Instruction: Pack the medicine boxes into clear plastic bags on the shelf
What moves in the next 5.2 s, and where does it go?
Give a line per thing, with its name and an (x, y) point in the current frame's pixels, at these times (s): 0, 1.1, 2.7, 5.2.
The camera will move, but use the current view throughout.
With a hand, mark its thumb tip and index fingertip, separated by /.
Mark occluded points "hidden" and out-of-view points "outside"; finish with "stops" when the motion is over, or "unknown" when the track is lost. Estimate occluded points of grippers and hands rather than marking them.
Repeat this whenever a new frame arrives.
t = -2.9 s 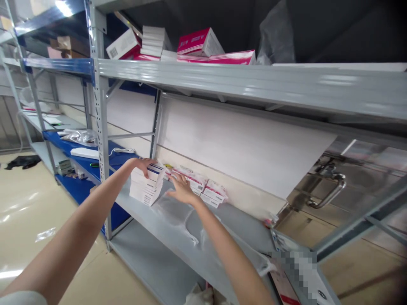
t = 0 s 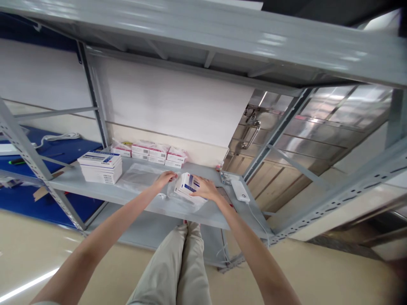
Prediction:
stack of white and blue medicine boxes: (188, 186) (184, 191) (189, 192) (192, 197)
left hand: (176, 174)/(176, 177) (173, 177)/(174, 179) (179, 172)/(178, 173) (197, 188)/(197, 183)
right hand: (191, 195)/(191, 175) (190, 200)/(186, 181) (205, 177)/(203, 179) (198, 180)/(197, 184)

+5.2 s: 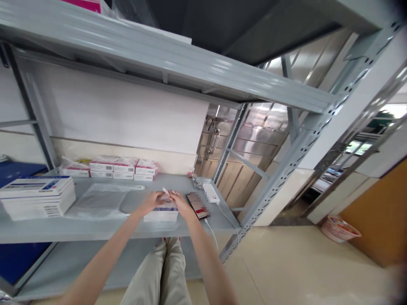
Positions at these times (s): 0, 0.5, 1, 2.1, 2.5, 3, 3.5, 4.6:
stack of white and blue medicine boxes: (163, 210) (161, 212) (159, 211) (160, 207) (169, 187) (166, 174) stops
clear plastic bag: (163, 208) (160, 210) (159, 209) (159, 208) (168, 186) (166, 173) stops
left hand: (167, 200)/(167, 194) (160, 197)/(158, 201) (160, 197)/(163, 199) (131, 208)/(133, 200) (130, 207)/(133, 201) (131, 207)/(134, 201) (130, 207)/(134, 202) (116, 200)/(118, 202)
right hand: (168, 191)/(168, 195) (168, 193)/(168, 200) (164, 198)/(157, 198) (162, 215)/(158, 192) (172, 191)/(168, 177) (167, 176)/(165, 166) (171, 178)/(179, 174) (161, 206)/(159, 200)

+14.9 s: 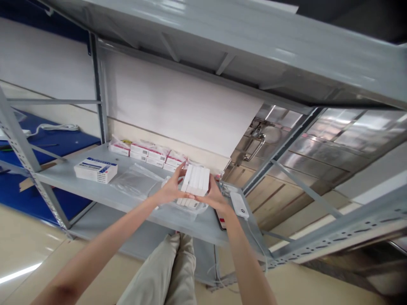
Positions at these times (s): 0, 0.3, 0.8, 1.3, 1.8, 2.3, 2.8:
stack of white and blue medicine boxes: (196, 184) (193, 187) (183, 194) (180, 198) (181, 201) stops
clear plastic bag: (184, 202) (178, 203) (176, 202) (177, 204) (177, 206) (180, 202) (181, 204)
left hand: (193, 199)/(186, 163) (169, 187)/(168, 179) (169, 178)/(170, 183) (169, 181)/(170, 183) (167, 182)/(168, 184) (169, 175)/(172, 178) (176, 179)/(175, 183)
right hand: (193, 196)/(200, 172) (192, 195)/(201, 176) (183, 203)/(190, 180) (177, 204)/(179, 179) (175, 206)/(176, 183) (196, 207)/(199, 203) (200, 195)/(200, 199)

